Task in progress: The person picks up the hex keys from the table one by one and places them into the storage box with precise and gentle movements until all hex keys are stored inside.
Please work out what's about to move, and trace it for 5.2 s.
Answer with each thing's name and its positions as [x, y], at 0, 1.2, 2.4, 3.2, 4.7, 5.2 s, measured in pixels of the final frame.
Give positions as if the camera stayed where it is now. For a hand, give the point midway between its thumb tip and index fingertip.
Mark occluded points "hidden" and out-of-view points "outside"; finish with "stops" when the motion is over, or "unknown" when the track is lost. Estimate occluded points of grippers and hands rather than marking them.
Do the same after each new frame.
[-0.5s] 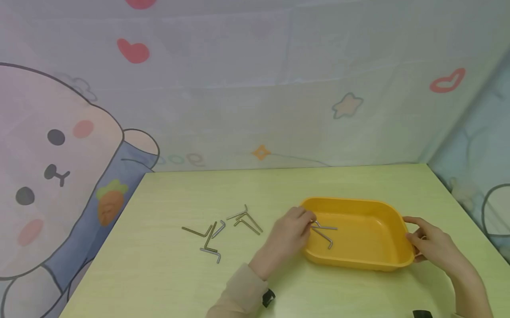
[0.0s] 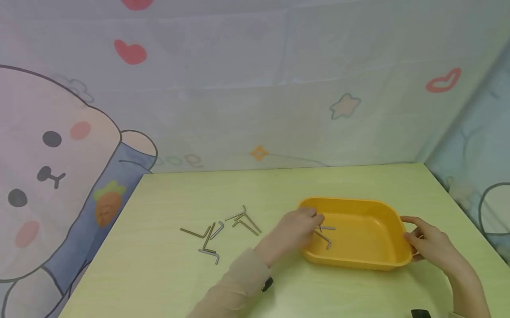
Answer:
small silver hex key: [320, 228] hidden hidden hidden [316, 242] [316, 242]
left hand: [309, 222] [314, 235] [320, 236] [321, 234] [281, 224] [271, 226]

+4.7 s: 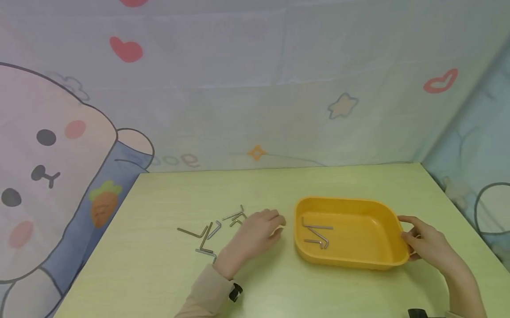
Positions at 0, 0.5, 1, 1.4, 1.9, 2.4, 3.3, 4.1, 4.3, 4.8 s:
long brass-colored hex key: [247, 228] [247, 228] [247, 228] [247, 228] [247, 228] [247, 228] [253, 233] [259, 234] [263, 233] [274, 232]
left hand: [279, 224] [269, 226] [259, 226] [252, 227] [246, 224] [249, 222] [249, 224] [250, 226] [253, 225] [264, 225]

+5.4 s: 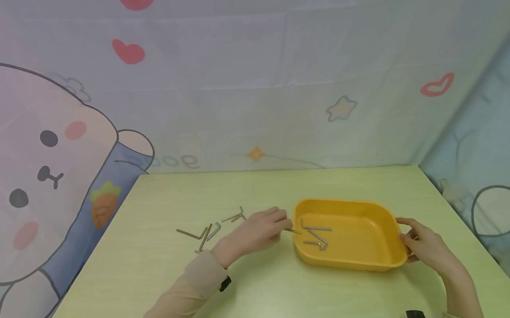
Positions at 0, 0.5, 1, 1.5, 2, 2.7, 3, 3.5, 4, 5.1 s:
long brass-colored hex key: [291, 231] [306, 227] [324, 222] [331, 229] [333, 237] [331, 244] stops
left hand: [280, 223] [294, 222] [311, 219] [318, 224] [320, 234] [319, 236] [320, 231] [317, 228] [310, 226] [287, 228]

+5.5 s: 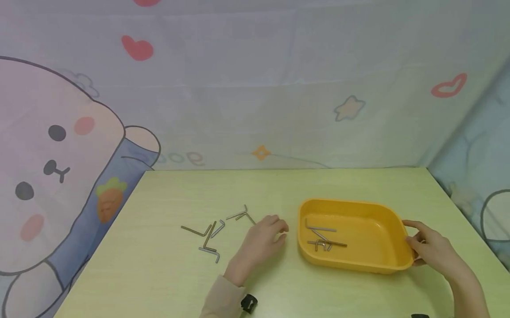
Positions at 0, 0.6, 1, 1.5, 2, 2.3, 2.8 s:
left hand: [283, 228] [258, 220] [242, 217] [229, 218] [221, 222] [220, 224] unknown

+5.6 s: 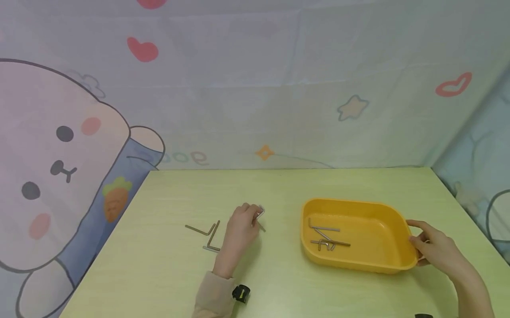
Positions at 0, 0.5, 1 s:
thick silver hex key: [259, 213] [278, 215] hidden
left hand: [256, 214] [274, 217] unknown

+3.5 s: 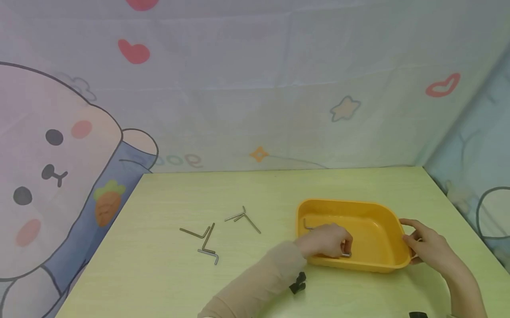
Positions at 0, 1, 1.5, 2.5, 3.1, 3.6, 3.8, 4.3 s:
left hand: [337, 249] [339, 247] [336, 241] [327, 233] [311, 220] [297, 218] [290, 214] unknown

